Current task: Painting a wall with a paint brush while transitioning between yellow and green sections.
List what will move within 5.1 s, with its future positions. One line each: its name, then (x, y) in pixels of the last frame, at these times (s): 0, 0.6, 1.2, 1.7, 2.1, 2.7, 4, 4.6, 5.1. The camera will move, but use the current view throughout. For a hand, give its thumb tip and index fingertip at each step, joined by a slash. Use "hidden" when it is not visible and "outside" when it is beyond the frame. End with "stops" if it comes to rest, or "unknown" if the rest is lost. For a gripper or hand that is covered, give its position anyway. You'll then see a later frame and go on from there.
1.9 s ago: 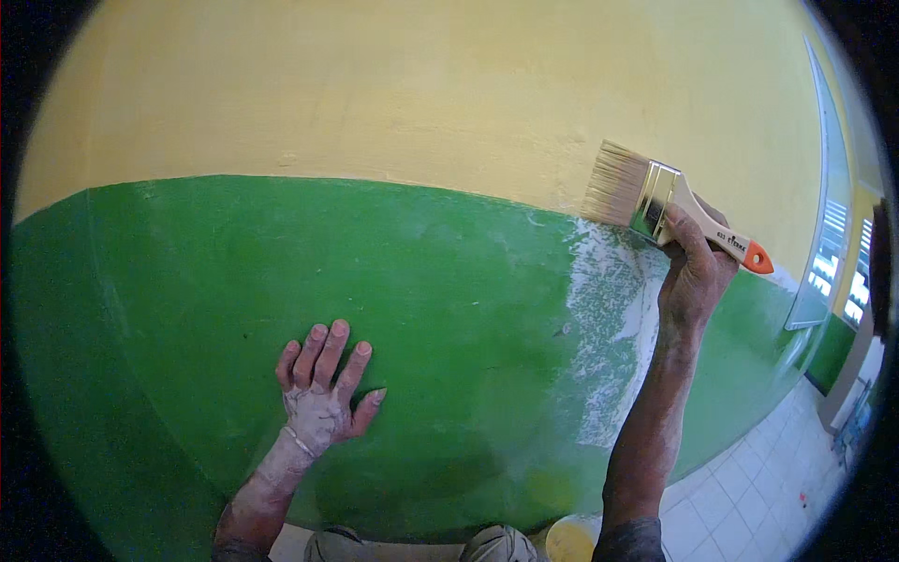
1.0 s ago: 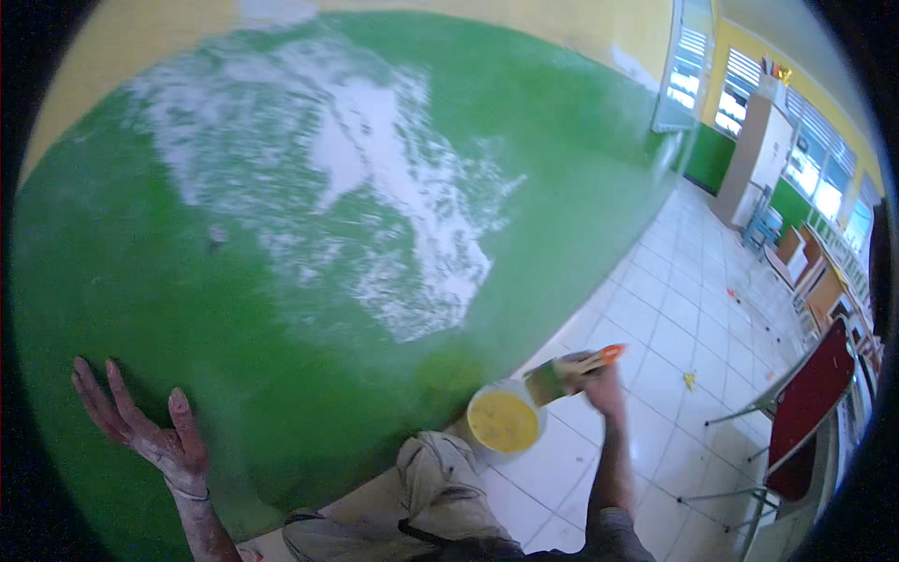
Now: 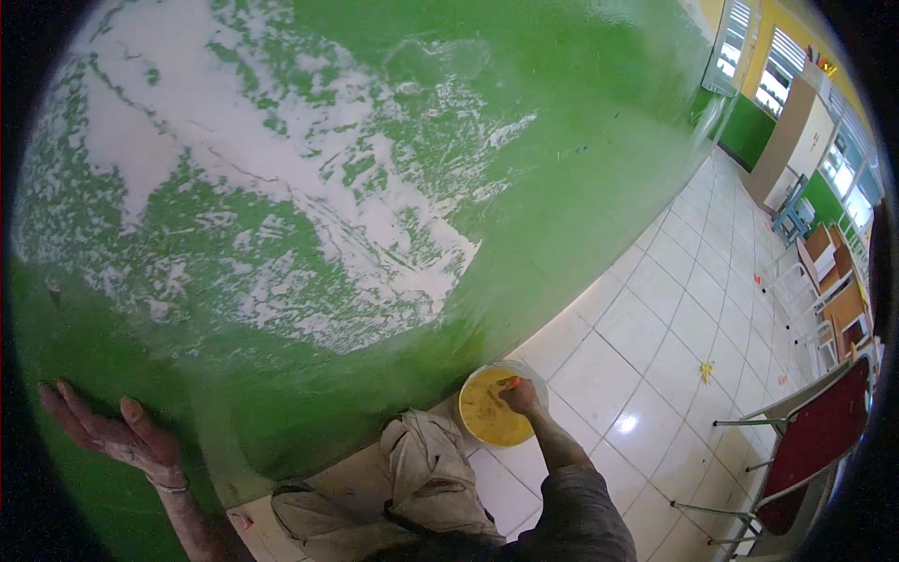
wide paint brush with orange-tipped handle: (506, 388) (585, 372) (791, 145) hidden hidden hidden hidden hidden hidden
right hand: (498, 394)/(500, 387) (594, 379)/(590, 362) (816, 243)/(804, 161) unknown

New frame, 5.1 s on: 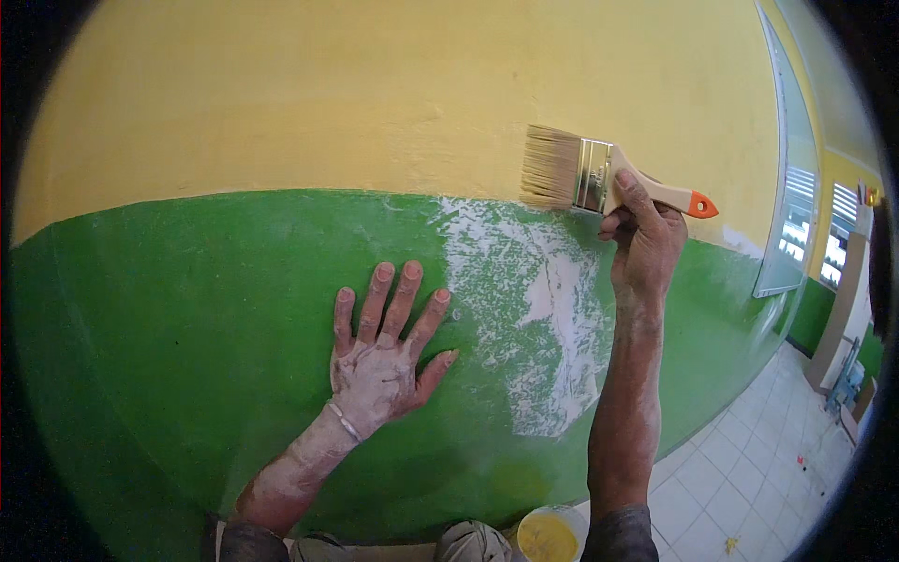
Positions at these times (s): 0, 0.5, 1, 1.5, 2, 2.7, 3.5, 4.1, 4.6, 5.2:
wide paint brush with orange-tipped handle: (605, 178) (653, 195) (584, 169) (629, 186) (680, 198) (674, 207) (748, 259) (650, 495) (653, 498) (642, 507)
bucket of yellow paint: (551, 537) (551, 537) (551, 537) (551, 537) (551, 537) (551, 537) (551, 537) (541, 544) (650, 503) (650, 503)
right hand: (628, 175)/(620, 177) (672, 196)/(665, 197) (607, 165)/(601, 165) (647, 185)/(642, 187) (696, 201)/(688, 203) (688, 202)/(682, 208) (761, 268)/(754, 270) (651, 493)/(651, 491) (652, 501)/(651, 500) (643, 508)/(645, 509)

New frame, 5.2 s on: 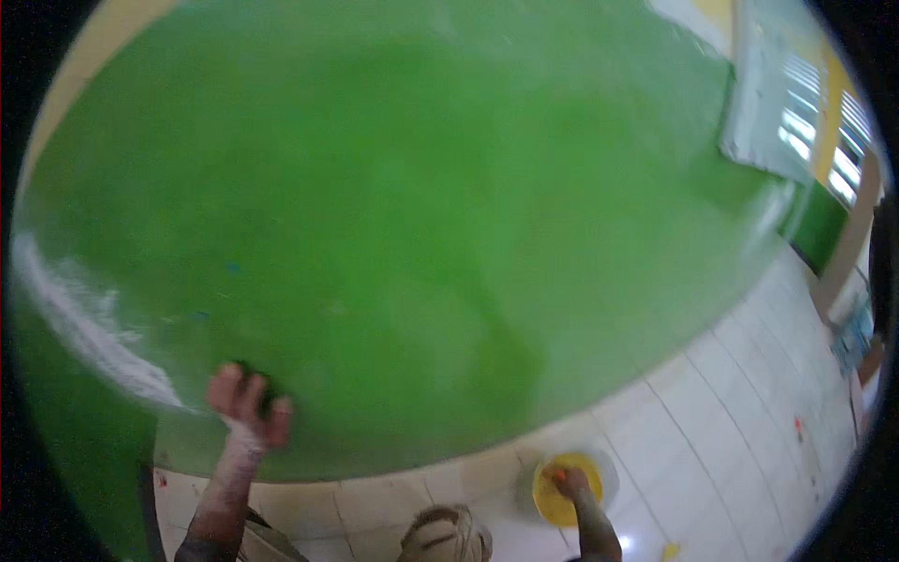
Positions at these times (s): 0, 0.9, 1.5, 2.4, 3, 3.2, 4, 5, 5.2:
wide paint brush with orange-tipped handle: (558, 476) (676, 391) hidden hidden hidden hidden hidden hidden hidden
left hand: (291, 406)/(272, 383) (229, 368)/(202, 332) (205, 351)/(189, 315) (179, 332)/(145, 298) (165, 307)/(134, 271) stops
right hand: (557, 479)/(564, 479) (685, 436)/(688, 414) unknown

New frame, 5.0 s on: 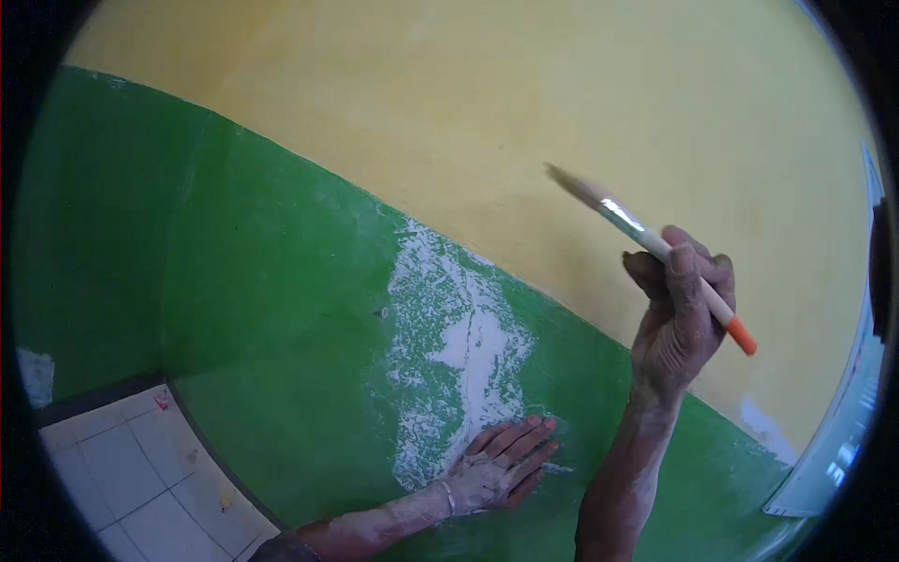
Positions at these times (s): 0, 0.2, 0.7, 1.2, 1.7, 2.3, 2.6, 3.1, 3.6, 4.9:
wide paint brush with orange-tipped handle: (641, 236) (586, 200) (542, 221) (542, 240) (575, 261) (608, 281) (624, 293) (646, 310) (681, 333) (661, 318)
right hand: (687, 254)/(682, 245) (641, 212)/(629, 193) (567, 215)/(576, 228) (567, 239)/(574, 247) (603, 264)/(608, 271) (636, 288)/(641, 293) (654, 300)/(656, 306) (669, 318)/(675, 323) (707, 340)/(708, 345) (689, 325)/(692, 329)

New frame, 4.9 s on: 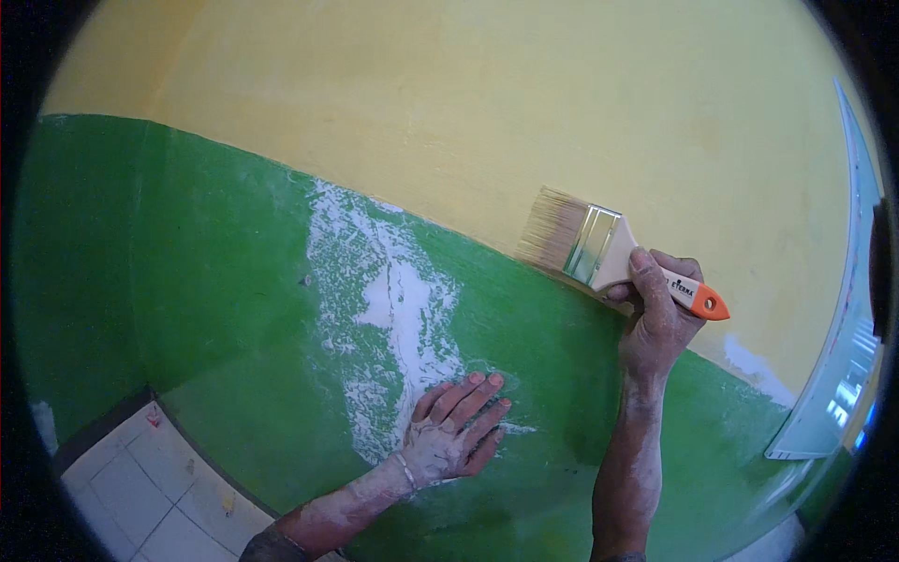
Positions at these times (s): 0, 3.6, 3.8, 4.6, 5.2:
wide paint brush with orange-tipped handle: (610, 250) outside outside outside outside
right hand: (645, 255)/(650, 260) outside outside outside outside

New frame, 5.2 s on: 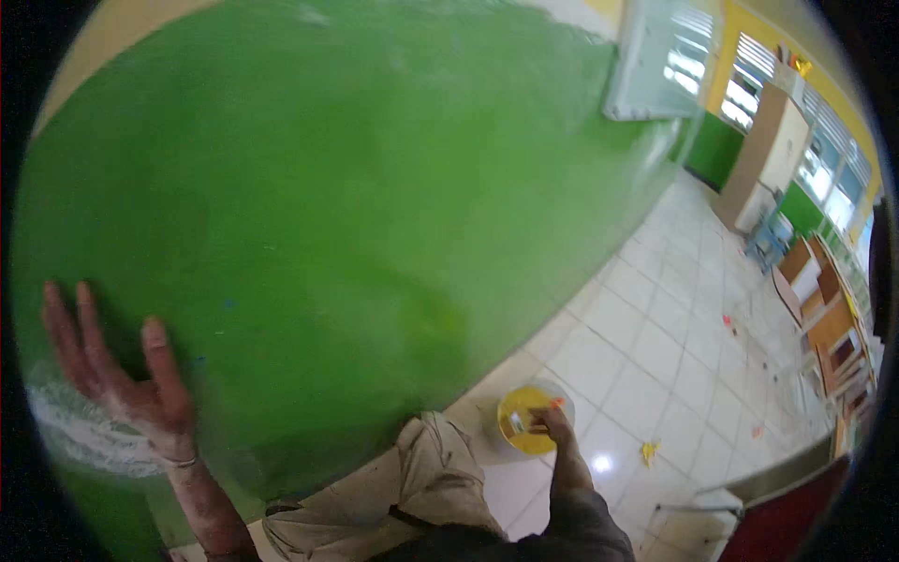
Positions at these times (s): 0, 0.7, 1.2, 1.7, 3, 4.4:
wide paint brush with orange-tipped handle: (532, 416) (570, 163) hidden hidden hidden hidden
left hand: (133, 319)/(81, 281) (162, 333)/(117, 272) stops
right hand: (534, 409)/(533, 412) (620, 208)/(599, 140) unknown

